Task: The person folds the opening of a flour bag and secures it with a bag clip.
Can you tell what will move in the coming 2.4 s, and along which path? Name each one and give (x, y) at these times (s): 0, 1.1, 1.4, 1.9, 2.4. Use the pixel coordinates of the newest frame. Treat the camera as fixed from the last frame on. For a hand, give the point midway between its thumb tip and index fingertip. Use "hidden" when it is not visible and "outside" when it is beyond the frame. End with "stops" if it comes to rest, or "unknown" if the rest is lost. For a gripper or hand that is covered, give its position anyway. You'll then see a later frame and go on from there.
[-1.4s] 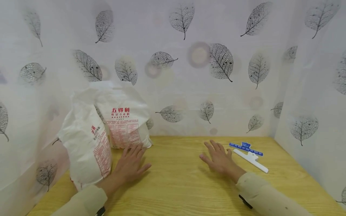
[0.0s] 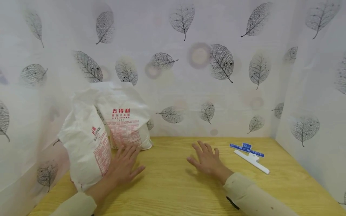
left hand: (142, 157) (133, 159) (126, 159) (108, 141) (76, 122)
right hand: (190, 151) (181, 153) stops

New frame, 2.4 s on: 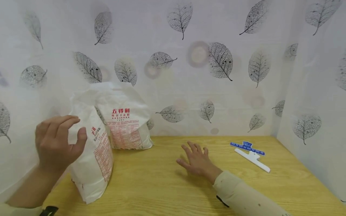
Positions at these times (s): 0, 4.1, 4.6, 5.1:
white flour bag with red label: (93, 151) hidden hidden (104, 154)
right hand: (179, 153) (145, 164) unknown

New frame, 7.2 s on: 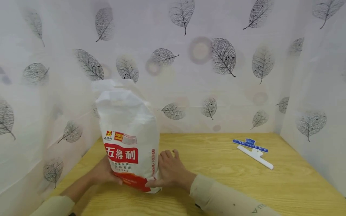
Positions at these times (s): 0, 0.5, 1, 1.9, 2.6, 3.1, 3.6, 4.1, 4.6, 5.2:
white flour bag with red label: (130, 143) (133, 141) (142, 138) (155, 135) (166, 132) (170, 132) (174, 131) (178, 131) (183, 130) (188, 130)
left hand: (125, 165) (126, 166) (133, 164) (146, 159) (156, 158) (160, 158) (164, 157) (168, 157) (173, 158) (177, 159)
right hand: (150, 171) (154, 168) (163, 165) (172, 161) (181, 160) (185, 159) (190, 159) (194, 159) (199, 159) (206, 158)

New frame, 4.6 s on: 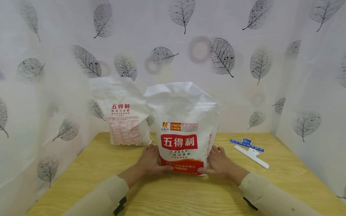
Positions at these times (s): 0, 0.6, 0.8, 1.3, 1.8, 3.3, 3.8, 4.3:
white flour bag with red label: (181, 130) (186, 129) (187, 129) (188, 129) (188, 129) (189, 131) stops
left hand: (171, 157) (175, 158) (176, 157) (174, 157) (154, 125) (179, 88) (190, 101) (184, 102)
right hand: (197, 158) (203, 158) (205, 157) (206, 158) (211, 145) (214, 109) (213, 116) (216, 118)

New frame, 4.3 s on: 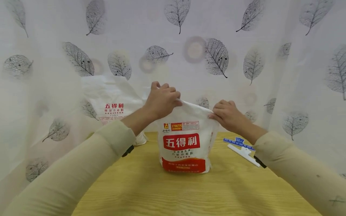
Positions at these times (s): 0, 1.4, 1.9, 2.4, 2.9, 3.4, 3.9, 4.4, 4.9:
white bag clip: (244, 154) (244, 154) (241, 153) (239, 145) (238, 120) (231, 111) (229, 116) (225, 115) (221, 114)
right hand: (211, 118) (242, 143) (245, 152) (237, 142) (238, 118) (236, 110) (233, 115) (228, 114) (224, 113)

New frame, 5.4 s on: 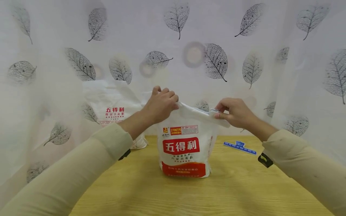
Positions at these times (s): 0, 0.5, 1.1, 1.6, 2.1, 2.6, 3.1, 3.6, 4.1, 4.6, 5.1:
white bag clip: (212, 116) (203, 112) (198, 109) (199, 108) stops
left hand: (178, 105) (178, 105) (178, 103) (164, 99) (153, 104) (151, 118) (156, 136) (167, 151) (168, 156) (168, 156) (170, 155)
right hand: (215, 115) (207, 110) (201, 107) (207, 110) (212, 121) (209, 137) (205, 149) (200, 156) stops

